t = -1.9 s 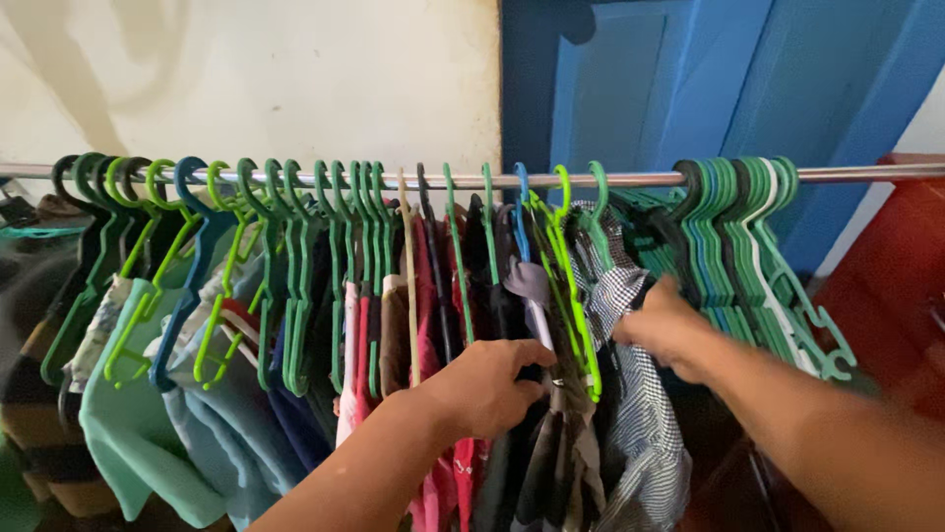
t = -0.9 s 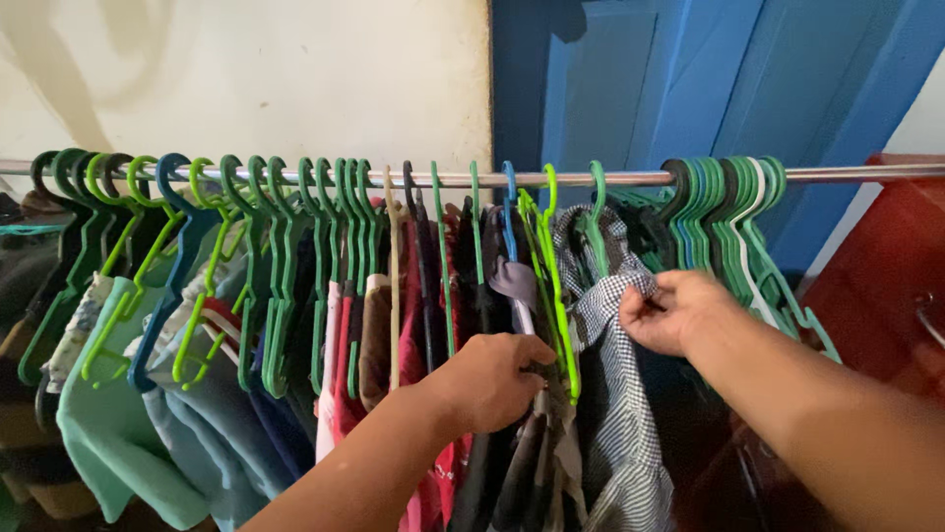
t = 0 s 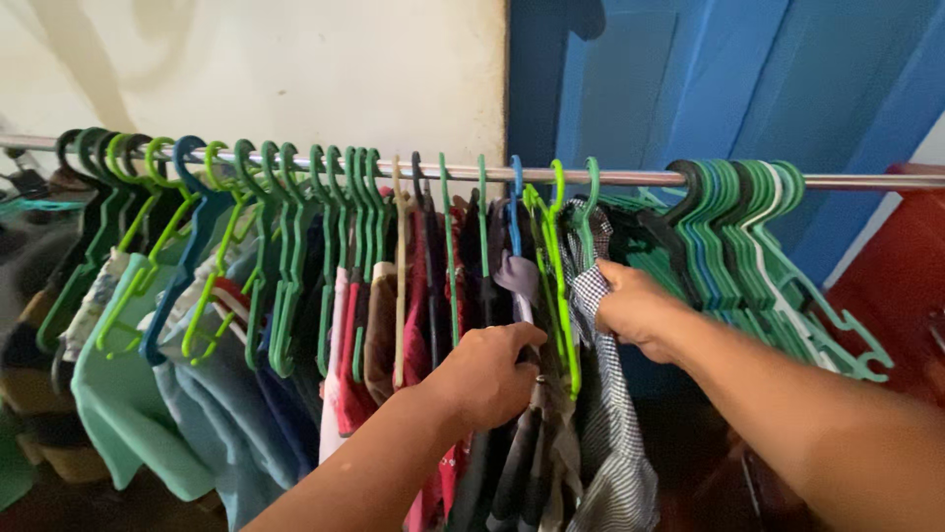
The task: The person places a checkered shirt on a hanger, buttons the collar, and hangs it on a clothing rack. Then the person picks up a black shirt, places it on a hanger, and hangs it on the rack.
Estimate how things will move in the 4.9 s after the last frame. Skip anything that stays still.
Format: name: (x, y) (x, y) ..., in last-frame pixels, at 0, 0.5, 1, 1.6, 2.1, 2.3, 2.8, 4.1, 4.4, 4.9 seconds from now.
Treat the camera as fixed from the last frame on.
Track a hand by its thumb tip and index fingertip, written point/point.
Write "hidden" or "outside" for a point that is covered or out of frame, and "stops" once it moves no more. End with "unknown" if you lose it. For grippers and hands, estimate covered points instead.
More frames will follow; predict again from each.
checkered shirt on hanger: (608, 384) (638, 407) (648, 290) stops
row of clothes on hangers: (317, 332) (317, 332) (317, 332) (357, 322) (336, 313) (330, 310) (327, 304) (325, 313) (327, 313) (335, 314)
left hand: (530, 367)/(539, 337) (500, 362)/(501, 323) (436, 327)/(436, 296) (181, 209)/(159, 160) (179, 193)/(144, 139) (184, 195)/(142, 139) (191, 172)/(181, 143) (233, 197)/(246, 157) (286, 233)/(311, 175) (290, 228)/(300, 153)
right hand: (600, 323)/(587, 269) (597, 303)/(616, 233) (540, 285)/(537, 186) (413, 226)/(396, 133) (392, 241)/(395, 159) (397, 247)/(399, 161) (402, 252)/(394, 162) (407, 265)/(392, 167) (408, 265)/(390, 168) (435, 265)/(410, 165)

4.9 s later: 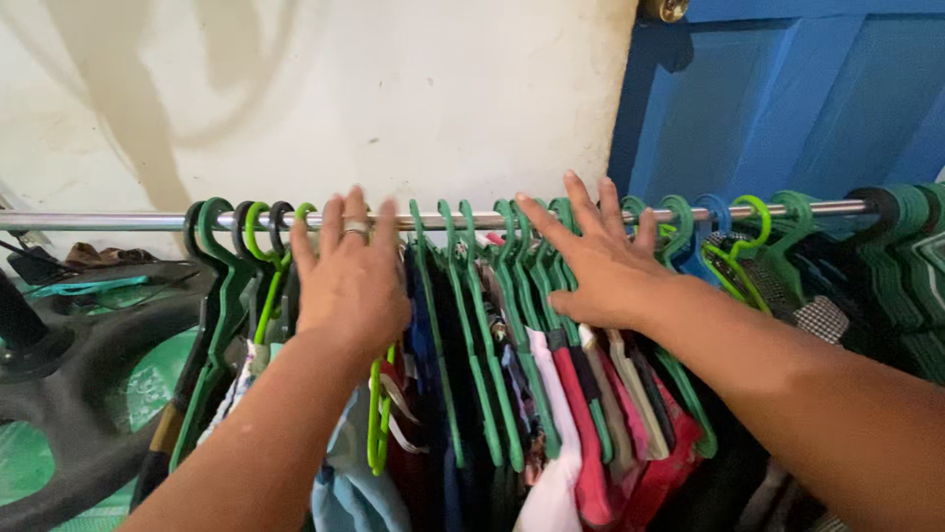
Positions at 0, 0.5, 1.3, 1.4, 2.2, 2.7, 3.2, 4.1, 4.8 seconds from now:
row of clothes on hangers: (472, 377) (488, 375) (494, 379) (497, 379) (503, 386) (507, 382) (507, 375) (526, 373) (535, 408)
left hand: (387, 281)/(395, 197) (420, 299)/(427, 206) (461, 289)/(461, 201) (479, 286)/(497, 195) (512, 295)/(534, 204) (533, 283)/(572, 194) (532, 290)/(560, 196) (574, 280)/(598, 201) (587, 337)/(601, 232)
right hand: (557, 307)/(521, 203) (593, 320)/(537, 224) (603, 317)/(556, 214) (602, 310)/(567, 204) (627, 306)/(605, 195) (633, 296)/(638, 181) (643, 296)/(650, 184) (671, 289)/(701, 175) (672, 307)/(666, 195)

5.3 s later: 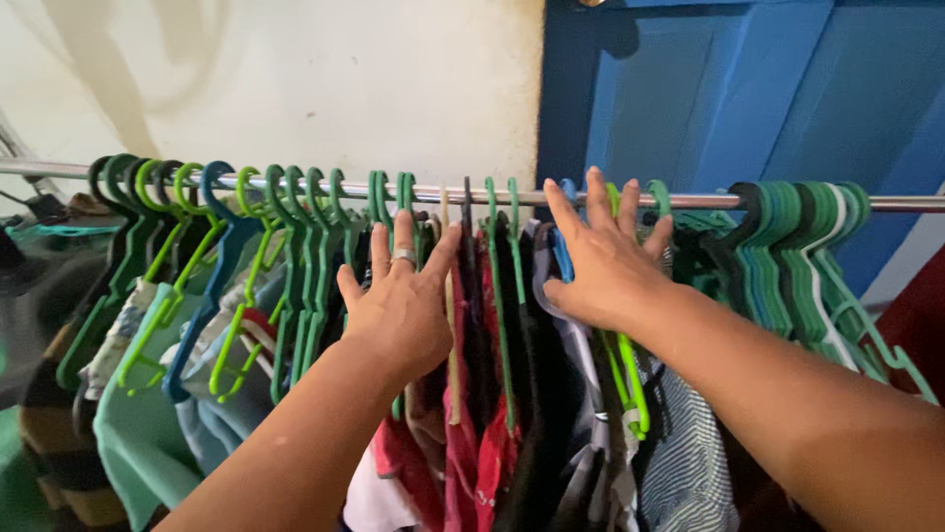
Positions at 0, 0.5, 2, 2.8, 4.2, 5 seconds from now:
left hand: (434, 302)/(451, 223) (351, 352)/(384, 242) (34, 530)/outside outside outside outside
right hand: (551, 296)/(553, 182) (471, 318)/(470, 189) (137, 505)/(58, 337) outside outside outside

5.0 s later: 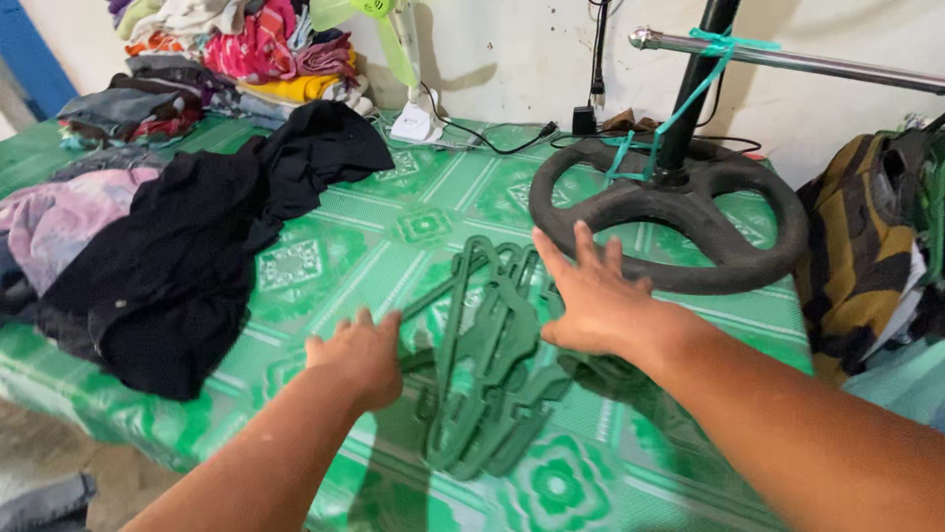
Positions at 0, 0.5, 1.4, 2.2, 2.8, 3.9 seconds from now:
black garment: (162, 281) (162, 281) (162, 281) (162, 281) (196, 270) (324, 226)
green plastic hanger: (450, 318) (410, 319) (349, 263) (334, 236) (215, 249) (215, 249)
pile of green hangers: (502, 369) (495, 362) (480, 319) (465, 307) (347, 274) (347, 274)
left hand: (381, 378)/(388, 325) (370, 397)/(372, 365) (315, 337)/(318, 333) (369, 336)/(364, 335) (203, 264)/(183, 254) (329, 198)/(351, 219)
right hand: (549, 342)/(541, 234) (498, 389)/(550, 312) (522, 327)/(546, 295) (490, 319)/(516, 287) (368, 278)/(393, 251) (406, 169)/(407, 180)

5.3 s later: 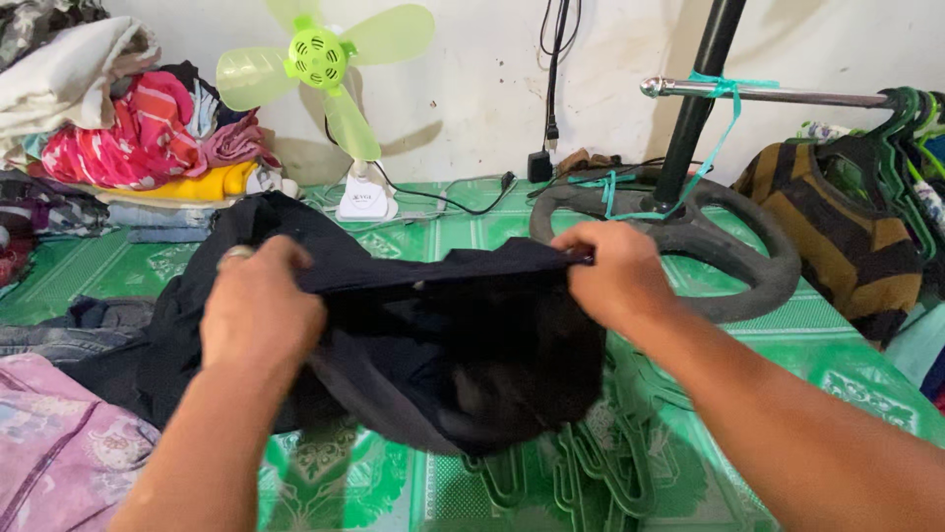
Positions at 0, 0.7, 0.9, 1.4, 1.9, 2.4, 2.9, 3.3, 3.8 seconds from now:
black garment: (450, 347) (430, 339) (445, 347) (461, 351) (512, 331) (470, 310) (429, 296) (430, 353) (438, 324)
left hand: (292, 295)/(297, 260) (269, 226)/(289, 203) (272, 201)/(287, 173) (334, 195)/(345, 186) (374, 401)/(373, 347) (261, 325)/(258, 328) (151, 256)/(146, 243) (249, 396)/(242, 351) (284, 427)/(257, 373)
right hand: (577, 268)/(561, 241) (583, 259)/(582, 251) (593, 271)/(583, 243) (548, 248)/(550, 232) (619, 199)/(606, 204) (632, 265)/(626, 209) (667, 185)/(660, 177) (589, 331)/(595, 317) (626, 226)/(643, 197)

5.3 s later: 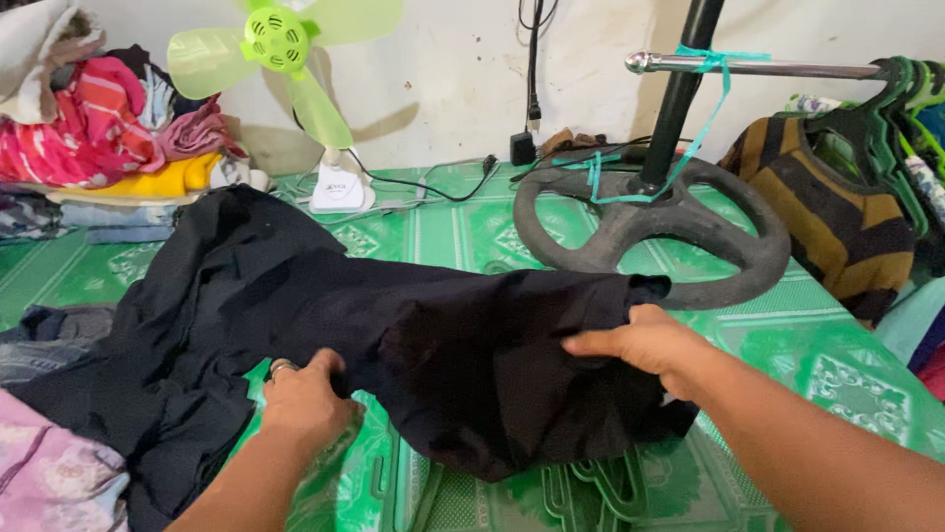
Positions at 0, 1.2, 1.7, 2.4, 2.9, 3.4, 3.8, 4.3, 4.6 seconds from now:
black garment: (480, 355) (459, 397) (464, 392) (372, 339) (281, 361) (237, 399) (246, 389) (232, 388) (247, 385)
green plastic hanger: (413, 480) (413, 480) (413, 480) (413, 480) (413, 480) (413, 480) (432, 379) (472, 336) (446, 246)
left hand: (352, 408)/(331, 363) (266, 385)/(267, 361) (352, 372)/(325, 325) (218, 197)/(190, 173) (10, 180)/outside (26, 205)/(18, 179) (46, 170)/(91, 176) (5, 162)/(64, 159) (90, 166)/(155, 170)
right hand: (576, 342)/(583, 334) (590, 303)/(595, 321) (565, 282)/(560, 277) (519, 313)/(516, 300) (559, 282)/(560, 296) (535, 394)/(531, 378) (448, 420)/(459, 385) (533, 356)/(541, 303) (556, 237)/(564, 211)

